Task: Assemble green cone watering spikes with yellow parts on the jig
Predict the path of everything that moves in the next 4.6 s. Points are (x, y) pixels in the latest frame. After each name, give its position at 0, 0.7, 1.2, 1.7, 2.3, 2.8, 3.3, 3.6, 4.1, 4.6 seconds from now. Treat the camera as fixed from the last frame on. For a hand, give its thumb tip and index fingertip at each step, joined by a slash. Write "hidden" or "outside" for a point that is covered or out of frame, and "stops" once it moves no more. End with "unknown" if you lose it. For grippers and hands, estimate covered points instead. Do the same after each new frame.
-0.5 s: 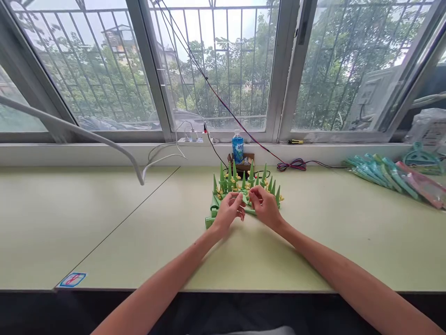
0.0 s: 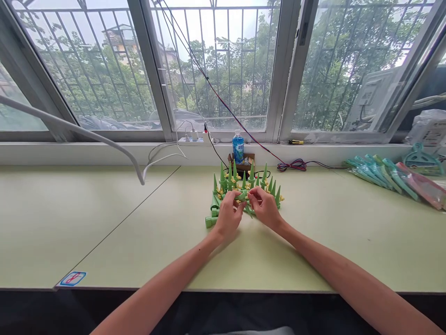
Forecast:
left hand: (246, 201)/(243, 199) (247, 201)/(242, 195) (235, 189)/(238, 198) (243, 193)/(239, 193) (246, 199)/(242, 191) (236, 190)/(235, 193) (237, 190)/(240, 201) (241, 190)/(243, 199) (251, 202)/(245, 196) (253, 204)/(248, 193)

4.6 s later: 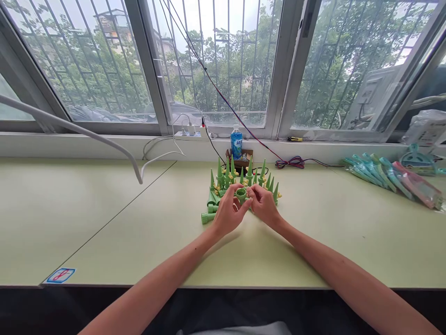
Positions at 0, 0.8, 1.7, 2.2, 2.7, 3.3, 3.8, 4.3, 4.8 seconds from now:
left hand: (251, 201)/(245, 190) (241, 188)/(240, 195) (248, 198)/(245, 192) (239, 187)/(240, 199) (246, 192)/(241, 193) (247, 199)/(241, 197) (244, 198)/(241, 197) (246, 193)/(238, 185) (237, 186)/(238, 196)

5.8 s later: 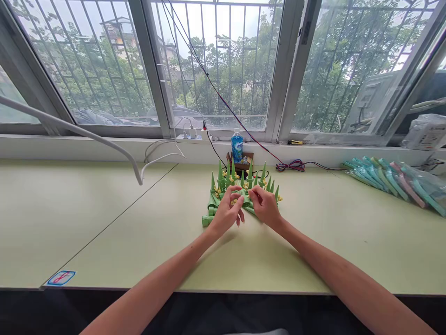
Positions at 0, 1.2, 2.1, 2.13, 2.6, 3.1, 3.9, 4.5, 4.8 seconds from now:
left hand: (246, 196)/(243, 191) (246, 203)/(243, 189) (237, 192)/(244, 197) (238, 192)/(244, 197) (243, 195)/(241, 195) (247, 198)/(244, 194) (248, 207)/(243, 189) stops

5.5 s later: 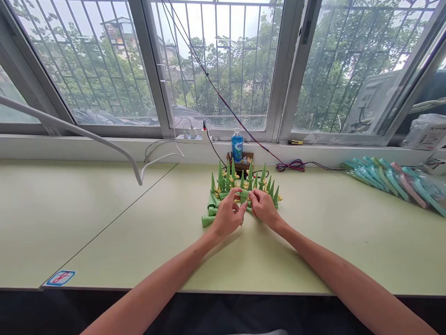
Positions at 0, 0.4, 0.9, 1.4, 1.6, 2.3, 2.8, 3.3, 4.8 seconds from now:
left hand: (248, 203)/(245, 193) (248, 204)/(245, 194) (249, 205)/(245, 193) (249, 205)/(245, 193) (250, 205)/(245, 192) (248, 205)/(244, 190) (248, 205)/(244, 191) (248, 202)/(243, 193) (245, 196)/(242, 202)

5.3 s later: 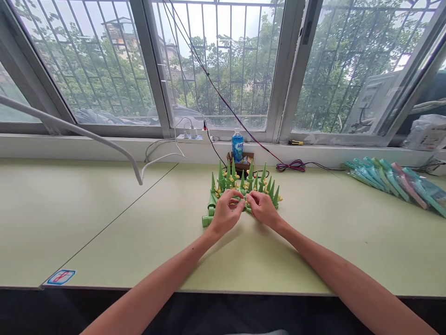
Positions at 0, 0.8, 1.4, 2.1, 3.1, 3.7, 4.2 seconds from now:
left hand: (246, 200)/(244, 199) (247, 203)/(246, 195) (243, 196)/(238, 191) (248, 198)/(245, 203) (247, 201)/(245, 198) (246, 201)/(244, 194) (247, 201)/(245, 197)

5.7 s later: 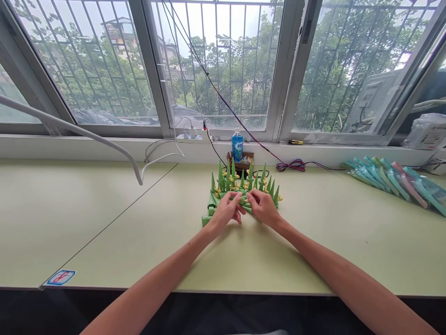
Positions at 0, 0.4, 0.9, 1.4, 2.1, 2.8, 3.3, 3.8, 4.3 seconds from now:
left hand: (244, 193)/(242, 198) (246, 195)/(242, 195) (250, 199)/(243, 195) (251, 206)/(244, 195) (249, 206)/(244, 196) (250, 206)/(245, 196) (249, 204)/(245, 197) stops

